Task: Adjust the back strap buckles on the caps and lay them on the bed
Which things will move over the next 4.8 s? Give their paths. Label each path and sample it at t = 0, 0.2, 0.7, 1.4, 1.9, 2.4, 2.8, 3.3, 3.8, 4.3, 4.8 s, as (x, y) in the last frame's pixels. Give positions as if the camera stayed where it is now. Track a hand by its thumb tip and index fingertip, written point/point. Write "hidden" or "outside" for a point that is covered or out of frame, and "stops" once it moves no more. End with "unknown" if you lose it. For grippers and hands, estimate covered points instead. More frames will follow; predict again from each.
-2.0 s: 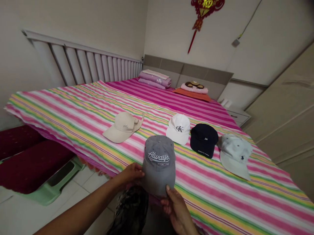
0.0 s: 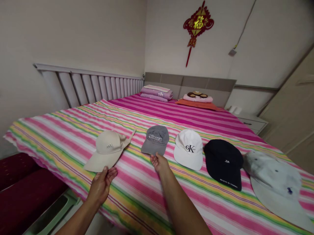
beige baseball cap: (106, 150) (107, 150) (108, 150) (105, 163) outside outside hidden hidden hidden hidden hidden
left hand: (108, 168)/(110, 169) (108, 168)/(110, 169) (111, 167)/(113, 167) (105, 183)/(101, 166) outside/(151, 231) outside outside outside outside unknown
right hand: (157, 151)/(155, 151) (157, 150)/(155, 150) (156, 152)/(154, 152) (159, 223)/(155, 212) outside outside unknown

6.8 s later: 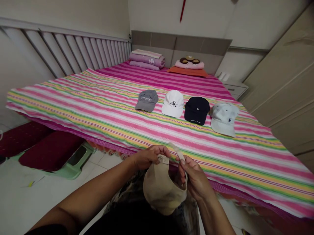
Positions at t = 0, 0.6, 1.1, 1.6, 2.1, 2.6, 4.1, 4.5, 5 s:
left hand: (161, 165)/(169, 157) (169, 170)/(172, 160) (170, 172)/(171, 161) (164, 154)/(165, 153) (162, 153)/(165, 149) (162, 154)/(165, 150) (164, 159)/(167, 153) (166, 161)/(168, 153) (170, 162)/(170, 154)
right hand: (180, 159)/(178, 161) (176, 161)/(174, 165) (173, 162)/(174, 166) (180, 157)/(176, 159) (179, 158)/(176, 163) (177, 159)/(180, 167) (170, 159)/(171, 165) (170, 160)/(172, 163) (171, 159)/(174, 164)

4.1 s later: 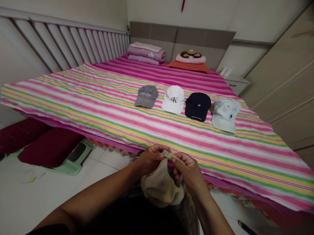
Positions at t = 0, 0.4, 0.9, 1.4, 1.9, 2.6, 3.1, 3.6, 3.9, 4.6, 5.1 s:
left hand: (164, 156)/(168, 150) (166, 158)/(169, 150) (170, 159)/(170, 150) (173, 162)/(172, 153) (172, 161)/(170, 150) (171, 162)/(170, 152) (172, 161)/(171, 151) (171, 156)/(167, 148) (172, 157)/(168, 146) stops

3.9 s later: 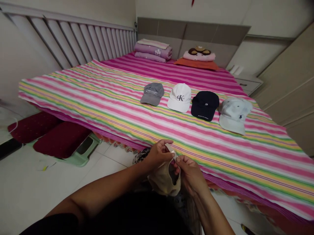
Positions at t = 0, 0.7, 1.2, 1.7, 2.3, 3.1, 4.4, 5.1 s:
beige baseball cap: (164, 177) (165, 177) (167, 178) (174, 178) (177, 183) (179, 184) stops
left hand: (177, 155)/(174, 143) (175, 156)/(174, 151) (176, 156)/(173, 152) (177, 152)/(174, 148) (188, 158)/(180, 163) (184, 159)/(180, 163) (181, 158)/(177, 160) (184, 159)/(176, 157)
right hand: (176, 157)/(177, 163) (177, 156)/(178, 162) (175, 159)/(173, 158) (179, 156)/(183, 160) (181, 162)/(184, 162) (184, 163)/(188, 163) (197, 159)/(198, 175) (187, 157)/(196, 168)

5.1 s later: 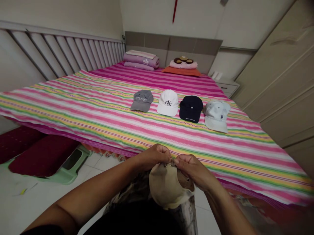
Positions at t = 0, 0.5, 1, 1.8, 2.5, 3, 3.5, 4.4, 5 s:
left hand: (171, 161)/(165, 160) (170, 157)/(167, 157) (168, 154)/(171, 153) (172, 164)/(171, 164) (170, 164)/(171, 162) (169, 162)/(168, 162) (171, 162)/(169, 164) (167, 148)/(169, 162) (169, 161)/(171, 162)
right hand: (174, 159)/(183, 169) (175, 161)/(180, 167) (176, 159)/(180, 165) (174, 160)/(178, 165) (172, 159)/(174, 159) (172, 158)/(176, 163) stops

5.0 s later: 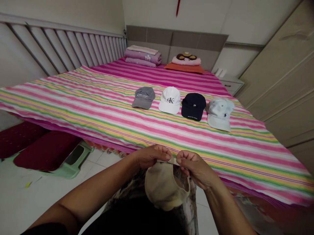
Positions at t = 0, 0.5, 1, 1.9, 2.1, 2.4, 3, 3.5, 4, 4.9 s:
beige baseball cap: (166, 186) (165, 185) (164, 184) (163, 181) (162, 182) (162, 182) (162, 183) (162, 181) (162, 175) (173, 189)
left hand: (171, 159)/(173, 160) (169, 158)/(172, 158) (169, 159)/(173, 158) (169, 155)/(168, 154) (168, 159)/(164, 159) (167, 159)/(164, 159) (170, 160)/(165, 161) (168, 161)/(163, 161) (162, 152)/(157, 151) (169, 159)/(169, 157)
right hand: (176, 159)/(179, 162) (175, 159)/(178, 161) (173, 158)/(177, 162) (170, 162)/(168, 160) (170, 162)/(167, 161) (171, 164)/(168, 164) (172, 165)/(173, 166) (172, 160)/(175, 167) (178, 160)/(177, 169) (192, 158)/(194, 163)

